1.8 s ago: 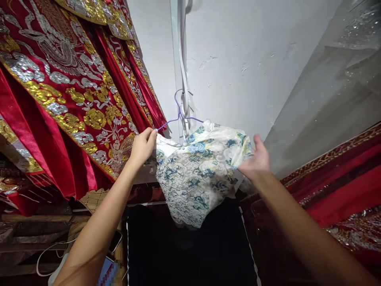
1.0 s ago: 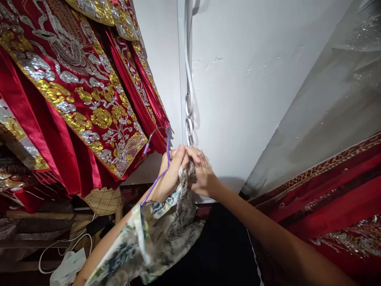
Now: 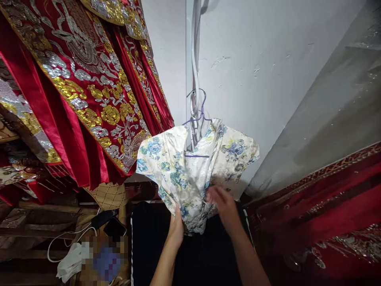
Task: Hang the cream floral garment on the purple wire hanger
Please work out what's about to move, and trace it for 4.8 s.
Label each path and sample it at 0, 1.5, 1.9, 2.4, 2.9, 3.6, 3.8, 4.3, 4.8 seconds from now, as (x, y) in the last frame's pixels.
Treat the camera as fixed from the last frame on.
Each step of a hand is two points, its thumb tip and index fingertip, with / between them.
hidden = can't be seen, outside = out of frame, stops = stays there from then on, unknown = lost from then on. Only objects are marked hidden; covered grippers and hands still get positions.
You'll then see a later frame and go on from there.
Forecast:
cream floral garment: (193, 171) (201, 163) (200, 166) (205, 168) (198, 165) (213, 201) (210, 203) (189, 185) (194, 180)
left hand: (176, 203)/(180, 197) (204, 209)/(204, 217) (207, 207)/(203, 212) (208, 142)/(207, 142) (146, 160)/(149, 164) (211, 184)/(213, 183) (202, 181)/(206, 173) (167, 190)/(159, 202) (165, 159)/(159, 167)
right hand: (210, 189)/(208, 193) (211, 175)/(208, 181) (213, 140)/(208, 146) (210, 147)/(206, 153) (206, 189)/(203, 195) unknown

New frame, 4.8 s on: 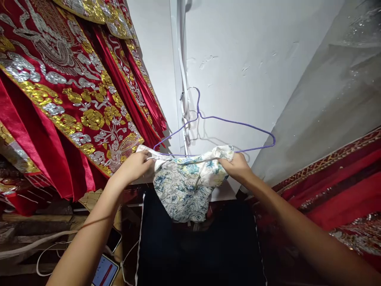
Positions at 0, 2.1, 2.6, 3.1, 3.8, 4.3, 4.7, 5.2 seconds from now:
cream floral garment: (186, 183) (217, 164) (152, 211) (174, 169) (178, 172) (172, 174) (188, 165) (189, 166)
purple wire hanger: (205, 131) (203, 106) (127, 166) (182, 111) (178, 131) stops
left hand: (156, 162)/(150, 171) (165, 131)/(163, 119) (160, 134)/(161, 159) unknown
right hand: (219, 158)/(220, 162) (279, 140)/(271, 141) (189, 174)/(189, 142) (207, 129)/(209, 106) (197, 190)/(201, 200) (192, 194)/(196, 204) (184, 196)/(186, 209) (195, 131)/(191, 141)

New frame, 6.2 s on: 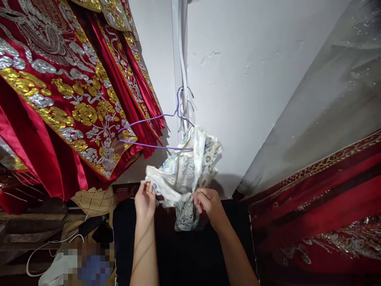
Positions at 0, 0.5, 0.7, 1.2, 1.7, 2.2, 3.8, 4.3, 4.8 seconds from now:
cream floral garment: (186, 175) (194, 204) (190, 213) (179, 183) (175, 184) (183, 181) (198, 169) (201, 159) (196, 167)
purple wire hanger: (167, 129) (167, 129) (167, 129) (167, 129) (167, 129) (193, 129) (179, 115) (181, 113) (157, 120)
left hand: (145, 181)/(145, 183) (190, 188)/(193, 187) (190, 187)/(198, 190) (154, 196)/(154, 193) (141, 157)/(146, 155) (147, 159)/(153, 153) (156, 125)/(157, 130) (164, 122)/(165, 115) (160, 118)/(162, 122)
right hand: (193, 194)/(197, 207) (184, 213)/(181, 195) (193, 202)/(195, 205) (197, 145)/(191, 141) (202, 158)/(193, 156) (209, 159)/(200, 156) unknown

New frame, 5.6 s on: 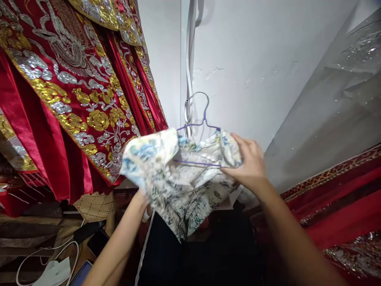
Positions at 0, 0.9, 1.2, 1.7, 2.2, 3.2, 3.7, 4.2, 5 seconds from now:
cream floral garment: (182, 179) (186, 179) (181, 178) (182, 178) (188, 173) (193, 183) (195, 176) (203, 215) (186, 202)
purple wire hanger: (201, 135) (193, 136) stops
left hand: (156, 162)/(175, 169) (182, 206)/(174, 192) (183, 208)/(177, 194) (180, 206)/(172, 196) (190, 214)/(193, 212) (188, 137)/(189, 141) unknown
right hand: (222, 163)/(232, 133) (209, 190)/(201, 190) (193, 204)/(196, 220) (194, 208)/(196, 224) (196, 209)/(203, 220) (200, 157)/(200, 165) (201, 201)/(201, 214) (193, 218)/(188, 203) (202, 162)/(203, 163)

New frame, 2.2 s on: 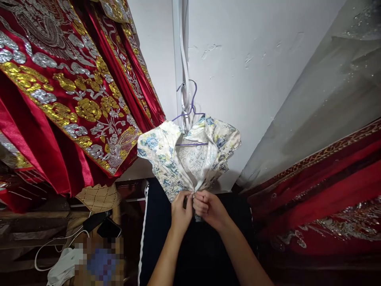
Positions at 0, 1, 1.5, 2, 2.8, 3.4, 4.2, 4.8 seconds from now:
cream floral garment: (188, 160) (193, 168) (195, 163) (204, 197) (187, 187) (185, 176) (199, 167) (202, 164)
left hand: (191, 198)/(194, 196) (186, 123)/(187, 126) unknown
right hand: (196, 193)/(203, 203) (199, 143)/(200, 152) (202, 185)/(202, 197) (194, 201)/(189, 188) (201, 149)/(202, 150) (204, 145)/(201, 144) (238, 139)/(241, 126) unknown

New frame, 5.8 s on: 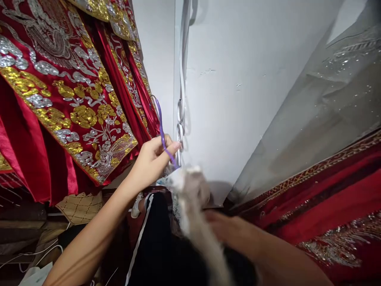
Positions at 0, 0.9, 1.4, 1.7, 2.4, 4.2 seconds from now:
cream floral garment: (192, 208) (177, 177) (169, 179) (168, 180) (178, 172) (187, 205)
purple wire hanger: (164, 143) (180, 120) (179, 130) stops
right hand: outside/(211, 226) (195, 138)/(201, 116) (189, 196)/(186, 194) (183, 197)/(183, 208) (185, 168)/(181, 176) (176, 208)/(172, 200)

